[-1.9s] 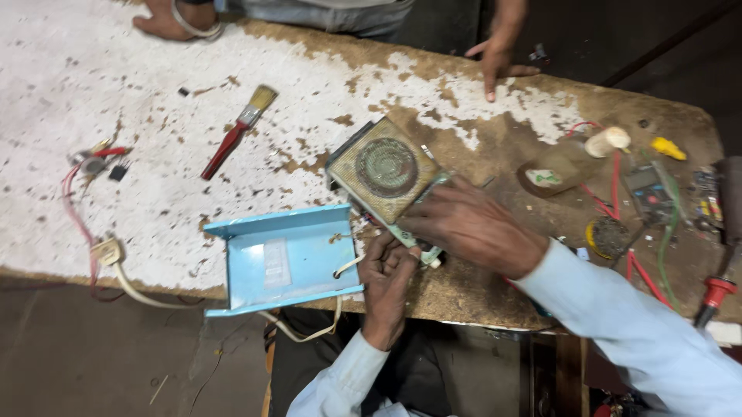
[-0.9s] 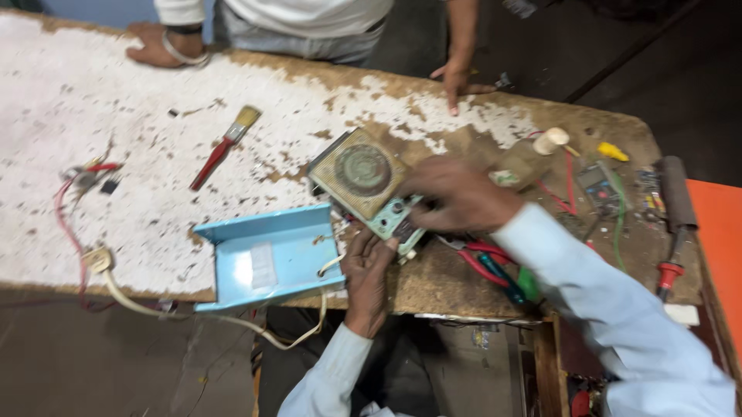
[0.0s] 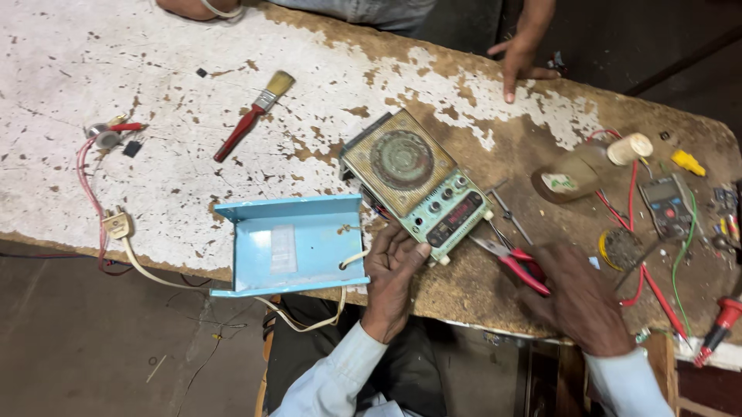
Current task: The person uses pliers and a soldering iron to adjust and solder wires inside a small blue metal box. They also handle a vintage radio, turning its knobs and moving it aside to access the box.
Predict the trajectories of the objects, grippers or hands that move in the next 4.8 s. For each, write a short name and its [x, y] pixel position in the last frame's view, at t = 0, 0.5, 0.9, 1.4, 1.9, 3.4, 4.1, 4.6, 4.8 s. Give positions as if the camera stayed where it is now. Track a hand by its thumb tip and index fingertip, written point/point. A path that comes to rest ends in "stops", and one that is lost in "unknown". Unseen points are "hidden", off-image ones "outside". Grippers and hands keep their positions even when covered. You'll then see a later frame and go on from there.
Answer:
vintage radio with speaker grille and knobs: [415, 181] [417, 183] [414, 178] [419, 175] [432, 183] [403, 184] [434, 195] [429, 183] [428, 186]
red-handled pliers: [514, 262] [462, 213] [419, 206] [430, 195] [461, 217] [428, 229] [552, 245] hidden hidden
left hand: [424, 248]/[410, 217] [422, 242]/[409, 218] [423, 236]/[415, 204] [429, 234]/[434, 208] [442, 248]/[441, 225] [422, 246]/[410, 214] [449, 260]/[417, 230] [446, 254]/[419, 224] [444, 256]/[413, 225]
right hand: [521, 293]/[531, 246] [540, 244]/[495, 206] [505, 249]/[457, 218] [495, 242]/[452, 215] [497, 253]/[490, 243] [471, 214]/[451, 196] [538, 252]/[550, 219] [517, 232]/[521, 207] [522, 222]/[524, 198]

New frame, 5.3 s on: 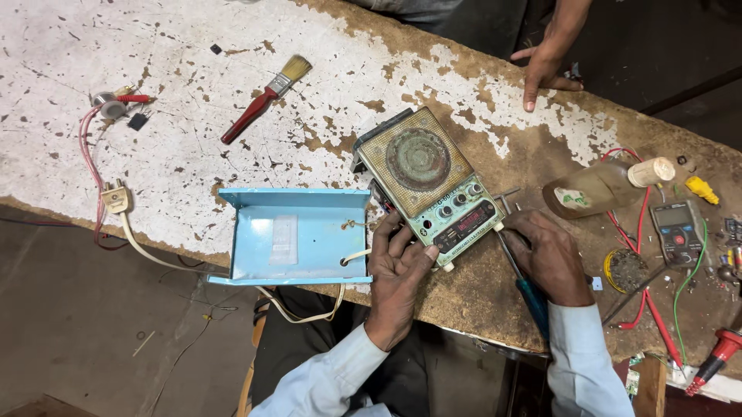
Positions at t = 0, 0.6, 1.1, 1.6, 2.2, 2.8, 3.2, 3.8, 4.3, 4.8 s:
vintage radio with speaker grille and knobs: [428, 183] [426, 177] [426, 177] [426, 178] [424, 180] [433, 188] [423, 183] [423, 183] [415, 200] [452, 190]
light blue metal box cover: [297, 236] [297, 236] [297, 236] [297, 236] [297, 236] [297, 236] [297, 236] [297, 236] [304, 245] [262, 229]
left hand: [432, 250]/[403, 212] [435, 248]/[402, 202] [438, 251]/[402, 202] [420, 245]/[402, 206] [425, 237]/[403, 205] [422, 251]/[402, 217] [411, 373]/[408, 364] [278, 341]/[255, 333] [279, 301]/[230, 265] [243, 308]/[186, 307]
right hand: [508, 232]/[509, 219] [436, 234]/[437, 213] [438, 236]/[435, 218] [444, 234]/[431, 211] [441, 236]/[432, 217] [503, 222]/[522, 191] [497, 271]/[511, 252] [406, 235]/[459, 172] [397, 223]/[439, 153] [427, 211]/[509, 154]

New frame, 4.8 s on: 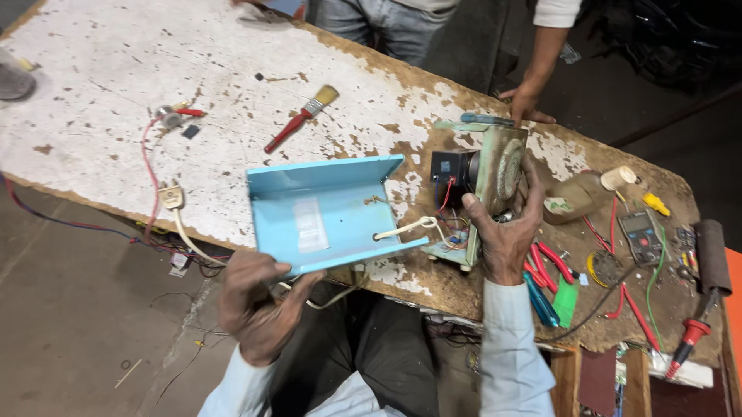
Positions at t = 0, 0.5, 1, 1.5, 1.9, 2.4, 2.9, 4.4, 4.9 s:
vintage radio with speaker grille and knobs: [485, 185] [510, 198] [494, 193] [509, 214] [507, 227] [502, 227] [479, 225] [473, 254] [473, 254]
light blue metal box cover: [328, 215] [343, 251] [339, 240] [349, 230] [357, 201] [342, 198] stops
left hand: [319, 276]/[280, 268] [355, 324]/[322, 336] [362, 306]/[346, 312] [359, 289]/[346, 285] [331, 251]/[318, 231] [439, 306]/[428, 272] [440, 270]/[432, 266] [417, 285]/[417, 278] [426, 281]/[425, 271]
right hand: [466, 200]/[527, 159] [524, 224]/[509, 183] [510, 217]/[493, 184] [510, 247]/[496, 221] [497, 271]/[483, 259] [493, 256]/[481, 242] [496, 256]/[475, 248] [480, 287]/[460, 278] [479, 288]/[458, 277]

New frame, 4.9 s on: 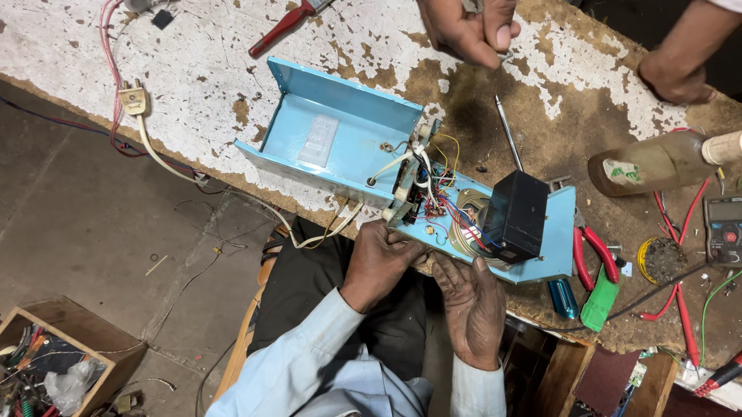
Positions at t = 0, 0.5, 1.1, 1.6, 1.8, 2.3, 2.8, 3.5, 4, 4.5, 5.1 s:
vintage radio with speaker grille and knobs: [485, 220] [495, 226] [498, 225] [498, 228] [495, 223] [494, 227] [496, 227] [504, 229] [500, 221] [480, 221] [479, 207]
left hand: [424, 243]/[426, 232] [416, 243]/[417, 230] [418, 248]/[411, 233] [415, 243]/[418, 231] [415, 239]/[421, 225] [412, 236]/[414, 219] [406, 234]/[409, 219] [414, 239]/[420, 220] [413, 240]/[420, 229] [415, 233]/[424, 231] [416, 232]/[422, 236]
right hand: [483, 261]/[463, 244] [485, 264]/[465, 246] [493, 259]/[477, 239] [480, 271]/[461, 261] [463, 292]/[471, 278] [448, 245]/[454, 228] [469, 254]/[487, 254] [442, 247]/[454, 220] [459, 244]/[466, 235] [444, 250]/[435, 234] [443, 242]/[431, 232]

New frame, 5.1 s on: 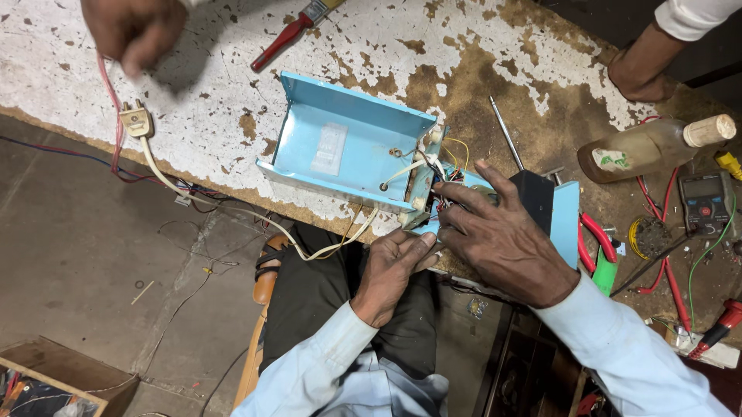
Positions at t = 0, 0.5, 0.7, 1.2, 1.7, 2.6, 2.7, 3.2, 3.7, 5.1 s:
vintage radio with speaker grille and knobs: [489, 208] [485, 217] [485, 220] [483, 223] [488, 218] stops
right hand: [460, 245]/[446, 237] [462, 251]/[450, 236] [457, 248]/[447, 233] [456, 254]/[446, 235] [464, 255]/[437, 242] [462, 248]/[441, 232] [462, 249]/[442, 233] [449, 237]/[430, 227] [450, 243]/[435, 228] [459, 244]/[443, 238]

